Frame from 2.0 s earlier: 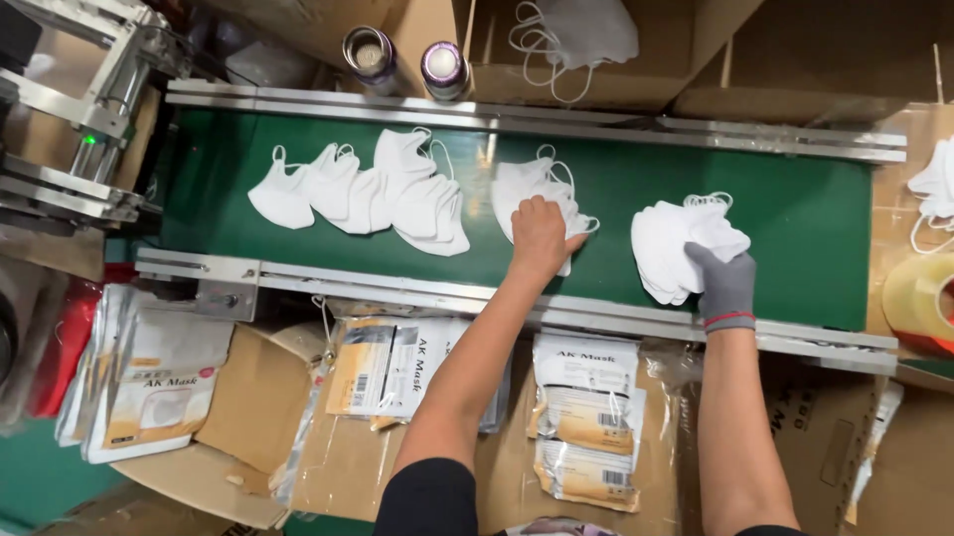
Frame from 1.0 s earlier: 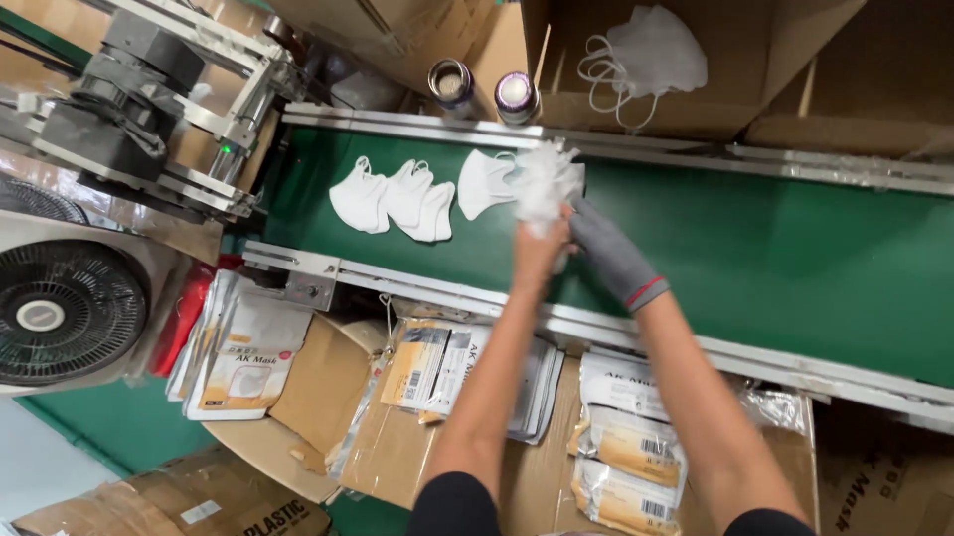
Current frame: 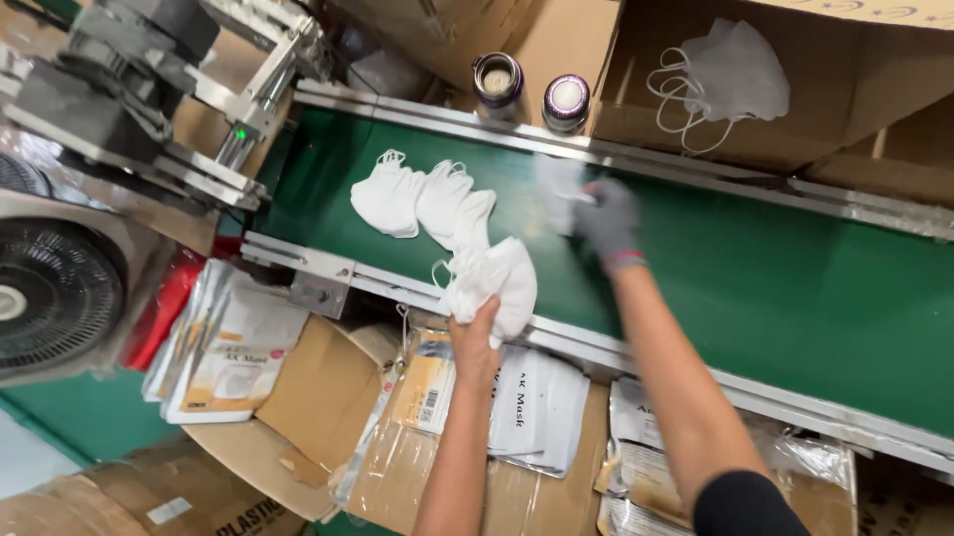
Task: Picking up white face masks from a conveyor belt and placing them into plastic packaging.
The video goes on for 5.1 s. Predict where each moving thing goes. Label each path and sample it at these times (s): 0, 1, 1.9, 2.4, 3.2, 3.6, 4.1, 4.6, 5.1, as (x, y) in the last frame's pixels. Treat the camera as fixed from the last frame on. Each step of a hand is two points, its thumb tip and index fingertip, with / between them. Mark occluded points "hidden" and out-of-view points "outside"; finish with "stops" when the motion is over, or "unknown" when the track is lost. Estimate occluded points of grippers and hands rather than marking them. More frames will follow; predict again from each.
stack of white face masks: (492, 283) (643, 291) (597, 388) (514, 405) (545, 502) hidden hidden hidden hidden
white and orange AK Mask pouch: (470, 395) (470, 395) (441, 398) (442, 406) (500, 458) outside outside (530, 485) (664, 524)
left hand: (498, 301)/(477, 278) (632, 337)/(586, 266) (503, 374)/(501, 373) (498, 399)/(500, 395) (519, 468)/(495, 426) (570, 529)/(559, 498) (536, 472)/(535, 464) (491, 392)/(492, 393) (539, 403)/(544, 398)
right hand: (578, 205)/(584, 198) (653, 330)/(667, 296) (615, 397)/(617, 360) (533, 411)/(523, 389) (567, 459)/(575, 412) (582, 508)/(576, 460) (568, 519)/(572, 492) (609, 532)/(606, 524) (687, 487)/(713, 463)

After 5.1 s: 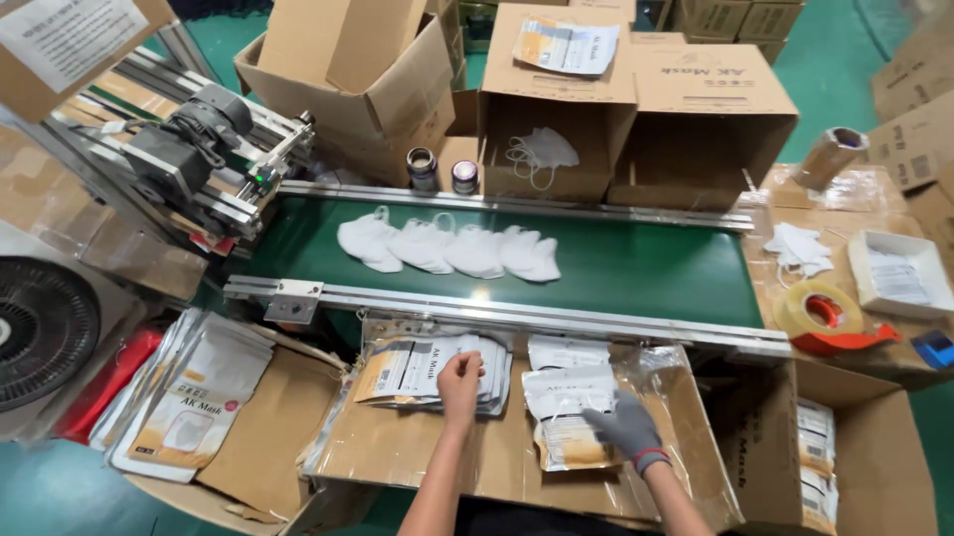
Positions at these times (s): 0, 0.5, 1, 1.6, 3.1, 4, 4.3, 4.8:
stack of white face masks: (529, 255) (529, 255) (511, 206) (504, 177) (475, 255) (468, 280) (472, 200) (472, 266)
white and orange AK Mask pouch: (410, 371) (410, 371) (410, 371) (410, 371) (410, 371) (410, 371) (405, 383) (397, 386)
left hand: (474, 352)/(478, 355) (450, 346)/(452, 346) (453, 285)/(455, 283) (518, 279)/(507, 270) (487, 320)/(475, 301) (475, 341)/(474, 332) (438, 376)/(433, 378) (437, 385)/(432, 384)
right hand: (589, 409)/(602, 395) (606, 304)/(623, 315) (515, 279)/(535, 274) (528, 264)/(534, 261) (499, 314)/(490, 283) (512, 324)/(503, 322) (513, 310)/(520, 286) (511, 329)/(512, 325)

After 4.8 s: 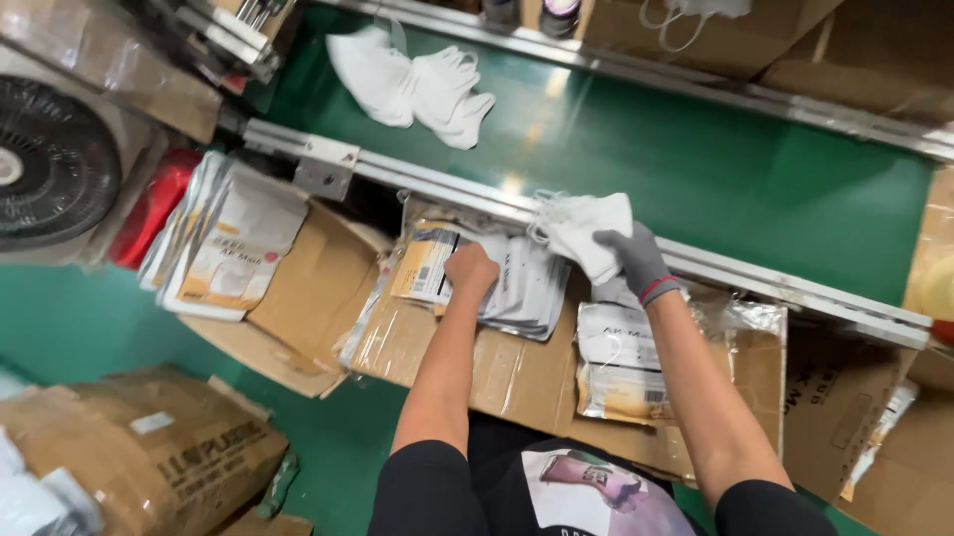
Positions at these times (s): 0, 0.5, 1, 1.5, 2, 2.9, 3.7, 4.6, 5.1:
stack of white face masks: (587, 231) (507, 275) hidden hidden hidden hidden hidden hidden hidden
white and orange AK Mask pouch: (444, 268) (438, 280) (528, 251) (569, 286) (567, 330) (664, 310) hidden hidden hidden
bunch of filled mask pouches: (619, 292) (619, 292) (619, 292) (619, 292) (619, 292) (619, 292) (622, 347) (726, 371) (765, 448)
left hand: (490, 269)/(483, 266) (496, 295)/(491, 289) (577, 299)/(568, 290) (587, 326)/(587, 333) (547, 271)/(539, 266) (585, 284)/(578, 270) (626, 396)/(611, 317) (664, 316)/(669, 285) (735, 365)/(736, 361)
right hand: (595, 236)/(595, 226) (524, 276)/(510, 269) (562, 292)/(566, 275) (600, 291)/(599, 264) (601, 311)/(616, 302) (697, 322)/(714, 323) (694, 324)/(676, 328) (807, 391)/(809, 355) (803, 479)/(796, 457)

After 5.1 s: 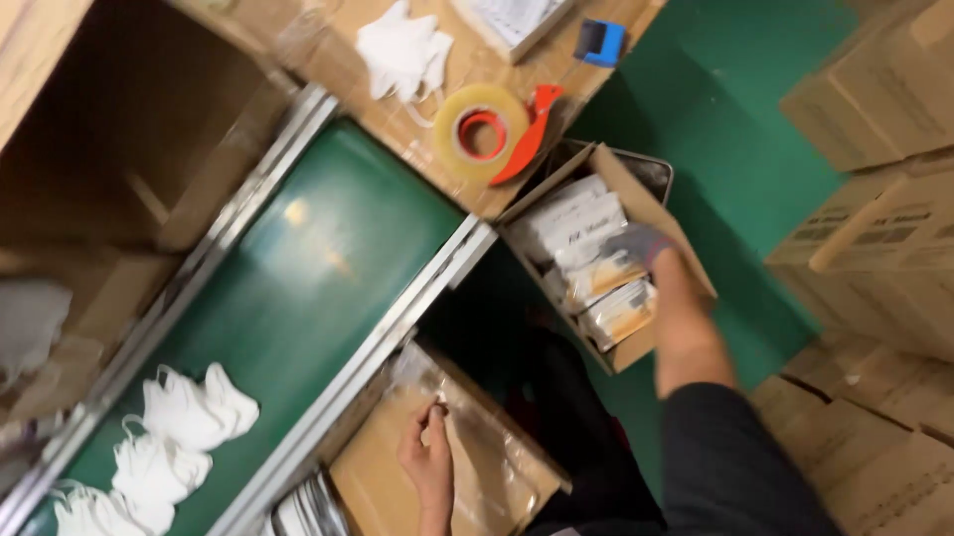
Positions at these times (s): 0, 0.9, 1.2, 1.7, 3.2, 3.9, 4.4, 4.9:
stack of white face masks: (200, 406) (200, 406) (200, 406) (200, 406) (200, 406) (304, 267) (265, 319) (296, 288)
bunch of filled mask pouches: (593, 261) (633, 248) (627, 267) (648, 251) (599, 209) stops
left hand: (432, 413)/(432, 403) (607, 269)/(627, 233) (593, 325)/(592, 305) (603, 312)/(606, 281) unknown
right hand: (624, 253)/(604, 248) (640, 291)/(652, 283) (610, 315)/(613, 315) (621, 298)/(624, 293) (463, 413)/(454, 386) (281, 282)/(309, 244) (225, 352)/(229, 308) (263, 324)/(257, 300)

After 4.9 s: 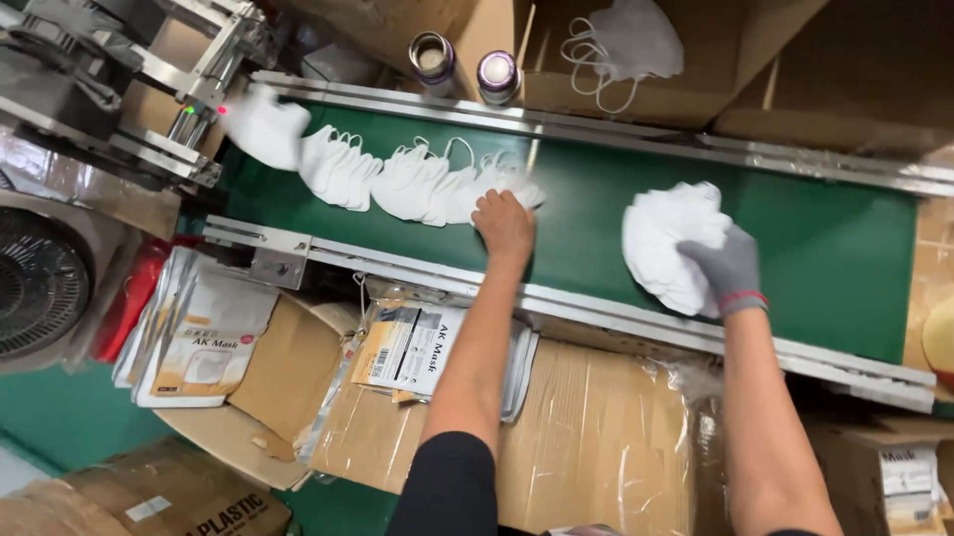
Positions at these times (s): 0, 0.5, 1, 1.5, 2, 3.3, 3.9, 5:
stack of white face masks: (674, 246) (585, 249) (580, 259) (611, 267) (576, 342) (517, 443) hidden hidden
white and orange AK Mask pouch: (410, 350) (410, 350) (410, 350) (410, 350) (407, 346) (464, 384) (531, 375) (596, 396)
left hand: (542, 212)/(523, 196) (569, 273)/(561, 227) (568, 288)/(535, 224) (529, 324)/(516, 295) (455, 334)/(457, 328) (498, 380)/(497, 375) (515, 424)/(524, 431) (481, 288)/(471, 271)
right hand: (667, 244)/(677, 225) (598, 261)/(608, 218) (593, 284)/(614, 228) (604, 281)/(625, 245) (590, 340)/(603, 309) (508, 389)/(517, 360) (546, 396)/(540, 369) (684, 306)/(700, 304)

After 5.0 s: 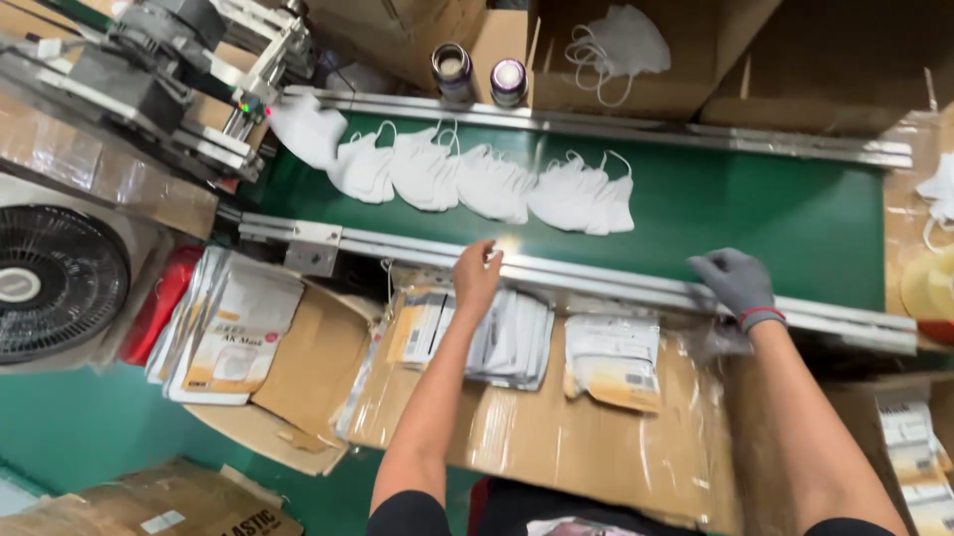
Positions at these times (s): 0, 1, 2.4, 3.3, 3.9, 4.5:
stack of white face masks: (581, 198) (563, 155) (502, 243) (530, 278) (519, 296) hidden
white and orange AK Mask pouch: (429, 329) (429, 329) (429, 329) (426, 327) (468, 326) (531, 277)
left hand: (502, 253)/(492, 240) (560, 188)/(553, 188) (511, 247)/(491, 206) (468, 322)/(462, 317) (511, 310)/(510, 307) (553, 322)/(578, 333)
right hand: (684, 260)/(697, 263) (566, 173)/(579, 161) (515, 246)/(513, 209) (539, 284)/(541, 269) (526, 312)/(542, 287) (558, 293)/(552, 271)

